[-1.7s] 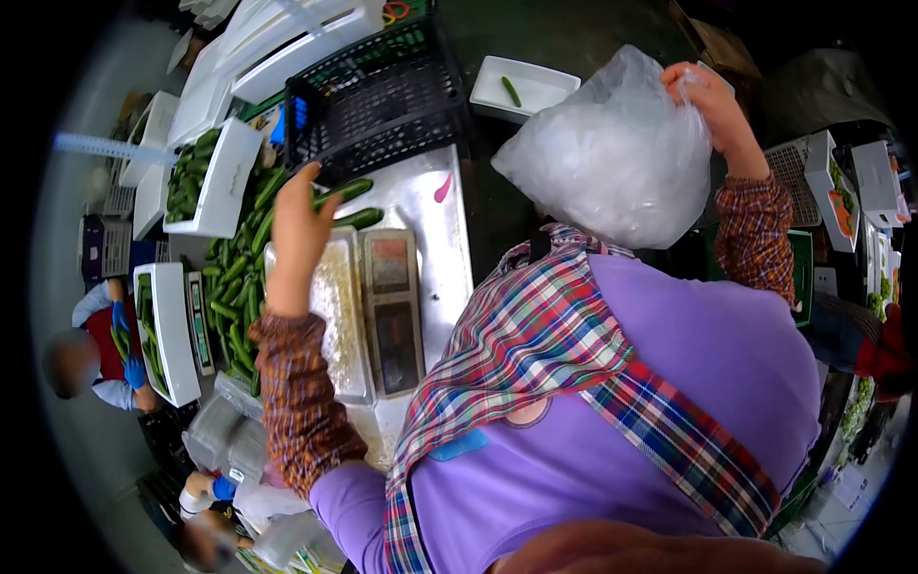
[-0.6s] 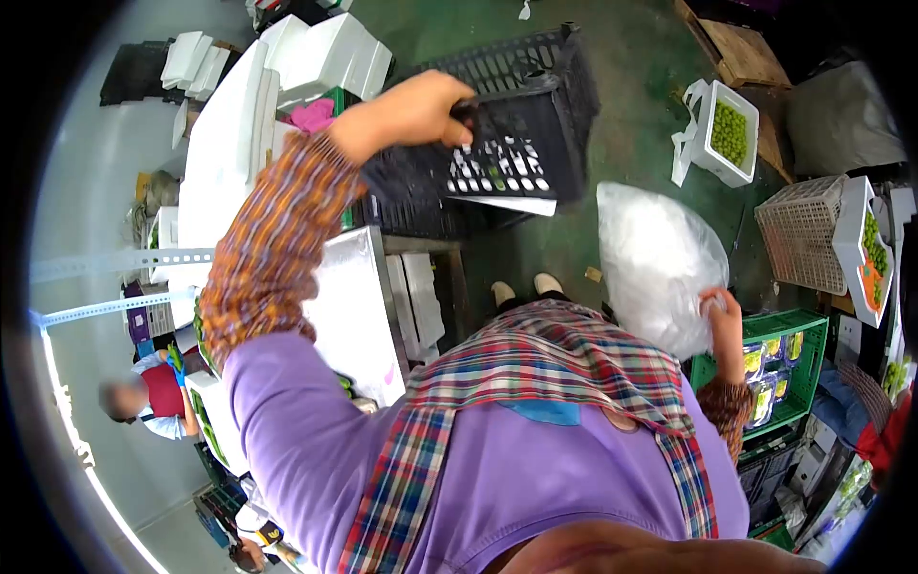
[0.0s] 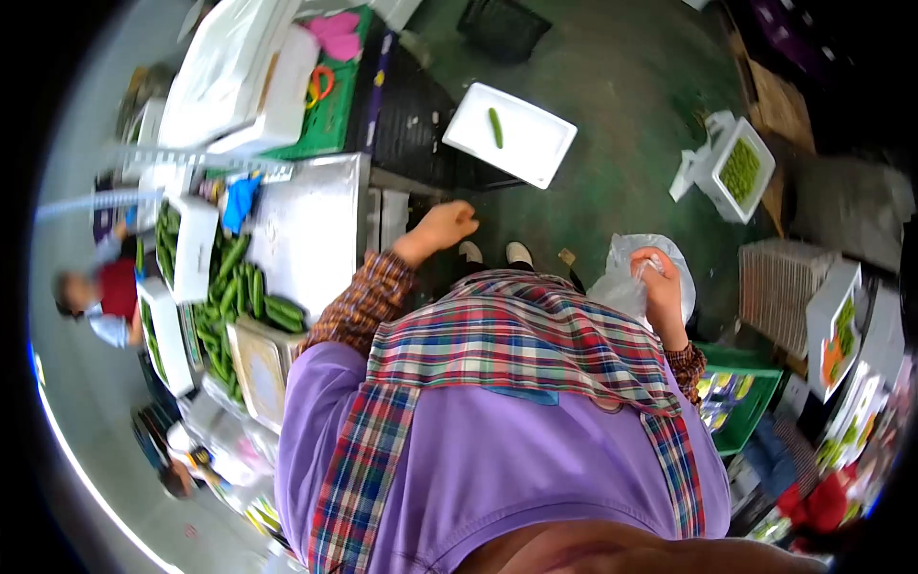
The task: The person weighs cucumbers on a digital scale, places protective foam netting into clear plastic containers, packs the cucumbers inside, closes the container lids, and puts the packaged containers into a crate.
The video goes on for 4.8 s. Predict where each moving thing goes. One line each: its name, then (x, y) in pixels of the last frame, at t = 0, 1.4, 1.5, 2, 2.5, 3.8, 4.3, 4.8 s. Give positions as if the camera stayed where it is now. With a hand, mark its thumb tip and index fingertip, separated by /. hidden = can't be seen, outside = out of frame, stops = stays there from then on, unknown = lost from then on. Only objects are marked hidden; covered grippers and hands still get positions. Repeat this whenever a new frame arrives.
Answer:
large plastic bag of foam nets: (641, 284) (198, 371) (183, 357) (226, 291) (266, 222) (277, 231) stops
left hand: (477, 224)/(471, 212) (292, 443)/(235, 409) (276, 431)/(228, 397) (283, 296)/(255, 279) (288, 272)/(271, 259) (281, 401)/(266, 379) (300, 457)/(299, 447) (300, 456)/(301, 449)
right hand: (640, 268)/(634, 260) (125, 511)/(106, 505) (117, 482)/(107, 481) (185, 329)/(170, 332) (249, 244)/(236, 235) (246, 254)/(242, 241) (196, 291)/(201, 281) (193, 230)/(215, 226)

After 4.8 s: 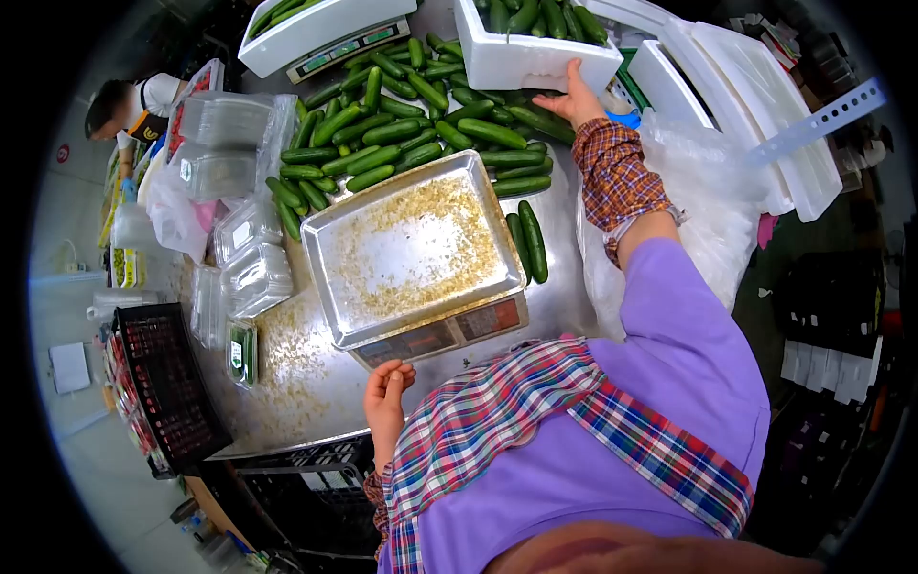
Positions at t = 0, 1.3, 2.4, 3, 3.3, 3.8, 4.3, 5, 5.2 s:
light green cucumber: hidden hidden (678, 291) (715, 300) (763, 361) (480, 438) (253, 37) hidden hidden

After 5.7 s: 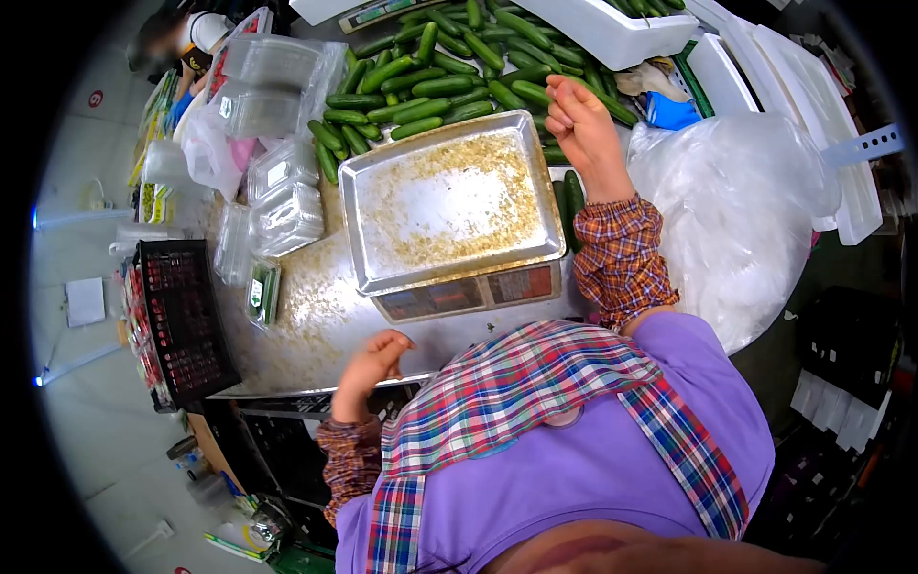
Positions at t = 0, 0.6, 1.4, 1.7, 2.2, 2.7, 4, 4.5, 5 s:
dark green cucumber: (442, 86) (449, 83) (415, 116) (419, 190) (438, 209) stops
green cucumber: (536, 95) (536, 95) (535, 86) (482, 137) (452, 186) (460, 185) stops
clear clamshell container with label: hidden hidden hidden hidden hidden hidden (283, 234) (240, 223) (223, 279)
stack of clear clamshell containers: (287, 218) (287, 218) (287, 218) (287, 218) (287, 218) (287, 218) (287, 218) (294, 233) (285, 254)
left hand: (403, 336)/(412, 344) (447, 91)/(445, 74) (403, 84)/(417, 96) (402, 161)/(416, 169) (426, 198)/(411, 190) (320, 256)/(320, 244) (277, 237)/(281, 235) (244, 215)/(238, 220) (228, 274)/(228, 274)
right hand: (564, 82)/(545, 80) (575, 95)/(568, 89) (541, 93)/(555, 95) (495, 124)/(487, 149) (460, 213)/(476, 194) (488, 180)/(502, 145) (508, 172)/(509, 149) (525, 237)/(521, 212) (493, 283)/(477, 258)

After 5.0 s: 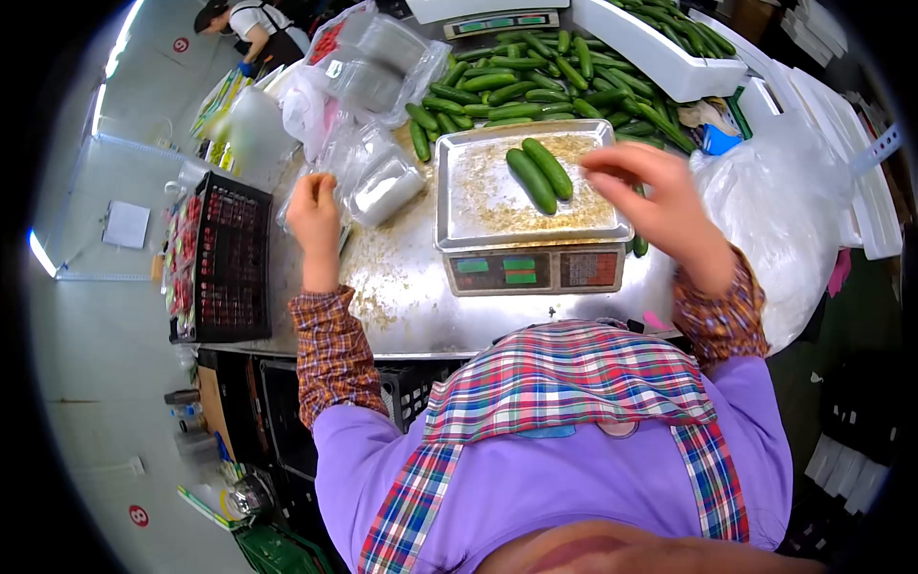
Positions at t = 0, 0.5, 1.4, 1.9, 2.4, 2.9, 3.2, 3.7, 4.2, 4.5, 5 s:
large plastic bag of foam nets: (775, 222) (775, 222) (775, 222) (775, 222) (775, 222) (771, 269) (791, 286) (786, 271) (765, 270) (769, 269) (767, 255)
clear clamshell container with label: (330, 169) (332, 188) (372, 281) (382, 287) stops
left hand: (326, 180)/(325, 181) (306, 202)/(309, 202) (404, 301)/(400, 297) (438, 294)/(429, 294) (406, 252)/(394, 236) (747, 237)/(757, 236) (820, 236)/(825, 246) (786, 317)/(791, 312) (748, 307)/(738, 298) (784, 266)/(776, 256) (791, 256)/(776, 212)
right hand: (598, 180)/(588, 159) (394, 197)/(391, 193) (395, 185)/(382, 179) (812, 135)/(802, 110) (795, 222)/(794, 201) (828, 287)/(828, 267) (845, 342)/(844, 327) (841, 322)/(843, 305) (825, 294)/(831, 298) (790, 296)/(796, 295) (798, 320)/(803, 308)

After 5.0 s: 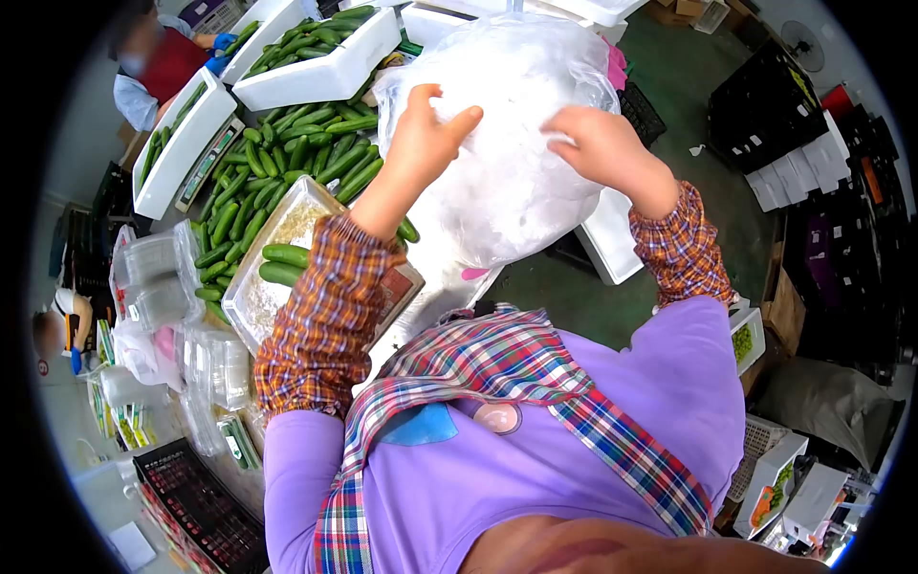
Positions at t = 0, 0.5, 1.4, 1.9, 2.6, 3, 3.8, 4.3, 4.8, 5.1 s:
white foam net sleeve: hidden (440, 173) (368, 291) (336, 404) (371, 462) (294, 545) (292, 496) (284, 475) (275, 462) (275, 432)
left hand: (482, 115)/(444, 98) (435, 158)/(424, 149) (387, 250)/(387, 252) (362, 361)/(355, 357) (393, 469)/(403, 465) (288, 533)/(311, 526) (309, 461)/(306, 460) (306, 438)/(305, 442) (317, 438)/(309, 435) (329, 418)/(325, 415)
right hand: (558, 148)/(552, 134) (463, 164)/(452, 138) (398, 277)/(385, 246) (366, 340)/(351, 330) (384, 446)/(403, 437) (262, 456)/(292, 473) (286, 413)/(287, 419) (285, 411)/(285, 413) (284, 402)/(284, 402) (249, 399)/(236, 398)

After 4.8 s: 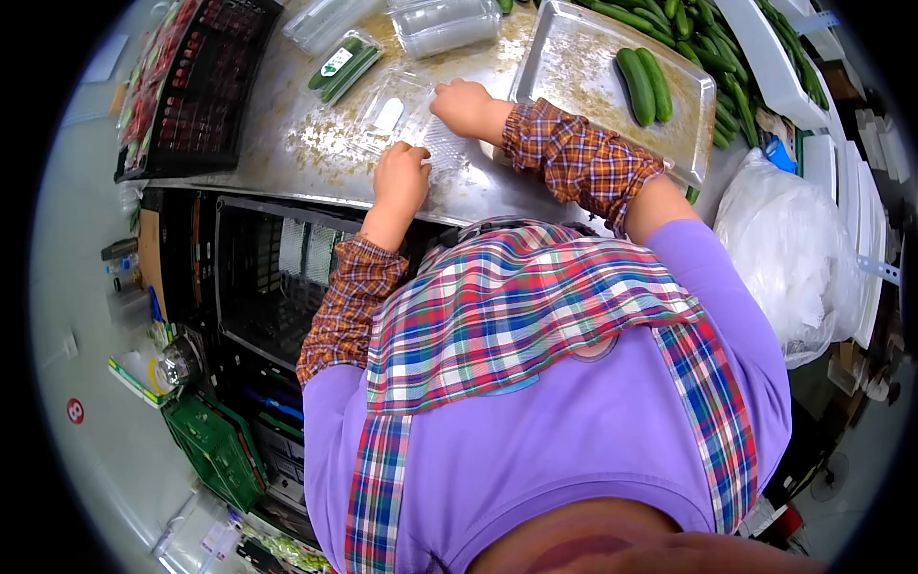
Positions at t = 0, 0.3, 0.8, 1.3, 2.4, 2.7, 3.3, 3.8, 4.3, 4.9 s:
dark green cucumber: (635, 86) (635, 86) (638, 88) (637, 89) (453, 130) (443, 159) (437, 144) (437, 144) (437, 144) (420, 136)
green cucumber: (656, 85) (656, 85) (655, 80) (654, 81) (435, 109) (422, 153) (415, 137) (415, 137) (415, 137) (399, 125)
clear clamshell container with label: (409, 125) (409, 125) (409, 125) (418, 127) (404, 138) (404, 138) (412, 132) (421, 137) (430, 135) (412, 131)
white foam net sleeve: (438, 141) (456, 124) (457, 137) (447, 147) (382, 185) (382, 185) (382, 185) hidden hidden hidden
left hand: (432, 166)/(428, 156) (449, 169)/(451, 162) (447, 150)/(445, 147) (456, 134)/(456, 124) (354, 156)/(354, 151) (359, 159)/(356, 156) (356, 138)/(336, 138) (377, 150)/(375, 139) (434, 191)/(431, 187) (384, 172)/(372, 161)
right hand: (450, 113)/(447, 112) (474, 78)/(462, 61) (629, 86)/(657, 46) (628, 87)/(663, 52) (483, 129)/(431, 96) (462, 151)/(416, 143) (449, 130)/(442, 99) (477, 102)/(482, 87) (468, 94)/(473, 85) (462, 117)/(465, 112)

